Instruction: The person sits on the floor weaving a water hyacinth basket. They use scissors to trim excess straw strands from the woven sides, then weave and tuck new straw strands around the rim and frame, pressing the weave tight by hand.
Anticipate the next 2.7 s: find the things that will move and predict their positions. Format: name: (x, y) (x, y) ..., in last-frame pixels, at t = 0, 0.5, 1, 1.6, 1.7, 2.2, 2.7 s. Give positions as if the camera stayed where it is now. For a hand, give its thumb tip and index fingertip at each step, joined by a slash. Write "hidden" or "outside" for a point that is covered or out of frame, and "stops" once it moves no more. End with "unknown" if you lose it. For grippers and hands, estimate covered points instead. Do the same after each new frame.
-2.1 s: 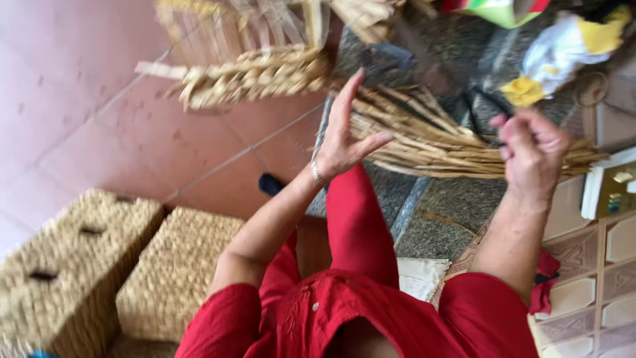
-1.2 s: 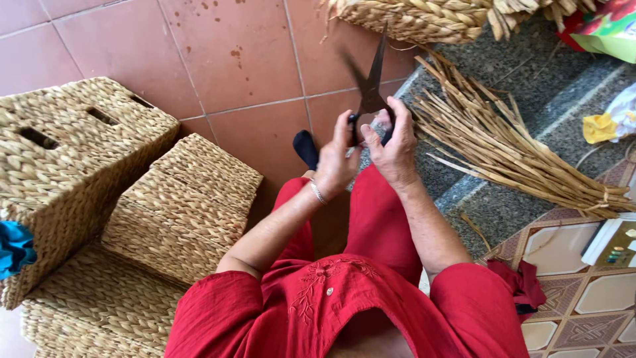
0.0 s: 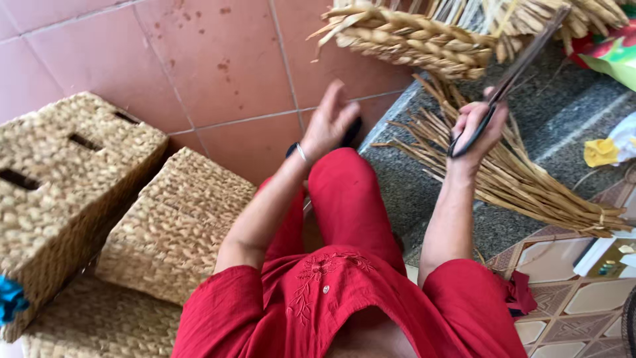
large black-handled scissors: (497, 96) (514, 58) outside outside outside (381, 7) (352, 51)
unfinished woven basket on yellow frame: (412, 32) (378, 14) outside outside outside (275, 55) (292, 75)
left hand: (356, 106)/(342, 78) outside outside (174, 1)/outside (176, 6)/(181, 8) (201, 59)/(209, 51) (292, 82)/(288, 71)
right hand: (480, 102)/(490, 90) (481, 71)/(500, 49) outside outside outside (370, 20)/outside (349, 71)/(347, 42)

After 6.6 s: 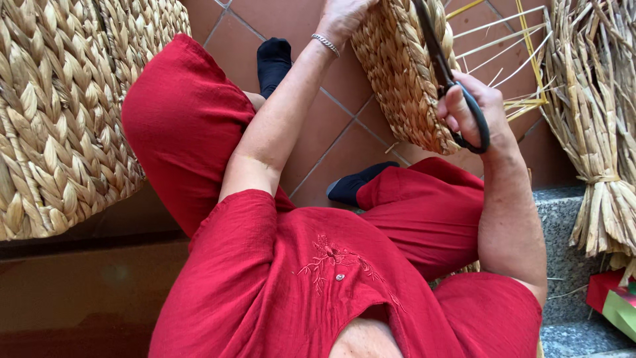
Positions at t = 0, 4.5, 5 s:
large black-handled scissors: (444, 72) (557, 23) (527, 113)
right hand: (454, 90)/(438, 82) (533, 32)/(553, 20) (523, 107)/(519, 104)

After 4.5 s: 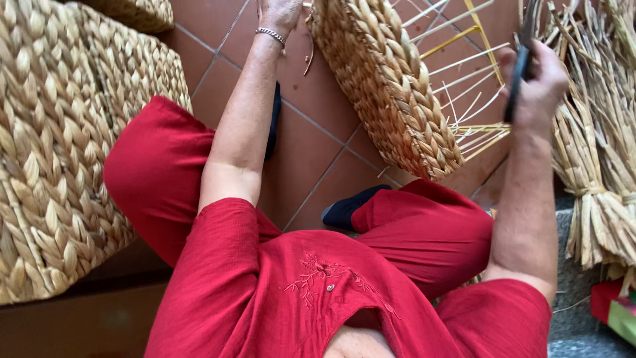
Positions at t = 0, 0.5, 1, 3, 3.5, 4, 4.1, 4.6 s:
large black-handled scissors: (525, 45) (511, 126) (528, 138) (542, 205) (552, 197) (454, 149) (459, 150) (494, 215)
unfinished woven basket on yellow frame: (402, 85) hidden hidden (467, 158) (496, 153) (436, 104) (441, 122) (404, 145)
right hand: (504, 55)/(521, 42) (506, 122)/(502, 117) (539, 125)/(519, 126) (526, 217)/(536, 197) (550, 201)/(531, 207) (454, 135)/(441, 134) (454, 144)/(444, 142) (481, 231)/(477, 205)

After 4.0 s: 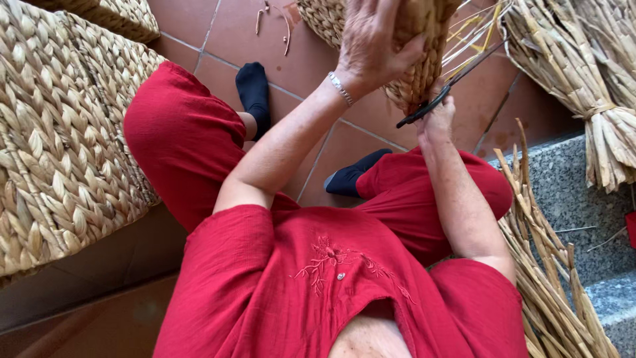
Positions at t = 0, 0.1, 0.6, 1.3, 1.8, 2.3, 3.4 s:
large black-handled scissors: (447, 87) (453, 88) (493, 134) (442, 127) (437, 120) (422, 121) (431, 137)
unfinished woven basket on yellow frame: (417, 40) (420, 48) (389, 83) (396, 92) stops
right hand: (443, 71)/(432, 78) (445, 81)/(437, 86) (482, 151)/(476, 131) (437, 150)/(443, 122) (428, 134)/(430, 114) (417, 144)/(416, 117) (425, 150)/(427, 132)

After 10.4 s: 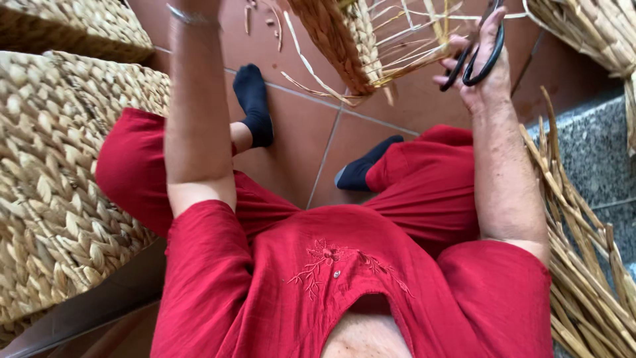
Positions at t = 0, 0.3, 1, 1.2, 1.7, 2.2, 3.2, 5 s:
large black-handled scissors: (487, 22) (569, 25) (379, 138) (374, 133) (356, 104) (381, 109) (442, 38) (515, 60)
unfinished woven basket on yellow frame: hidden (336, 40) (343, 43) (338, 39) (338, 39) (338, 39) (270, 67) (379, 93)
short pale straw offcut: hidden hidden (304, 57) (299, 48) (314, 50) (258, 39) hidden hidden
right hand: (505, 9)/(478, 21) (572, 15)/outside (430, 171)/(364, 143) (430, 153)/(358, 141) (414, 110)/(336, 121) (410, 148)/(361, 107) (425, 30)/(433, 29) (493, 74)/(512, 53)

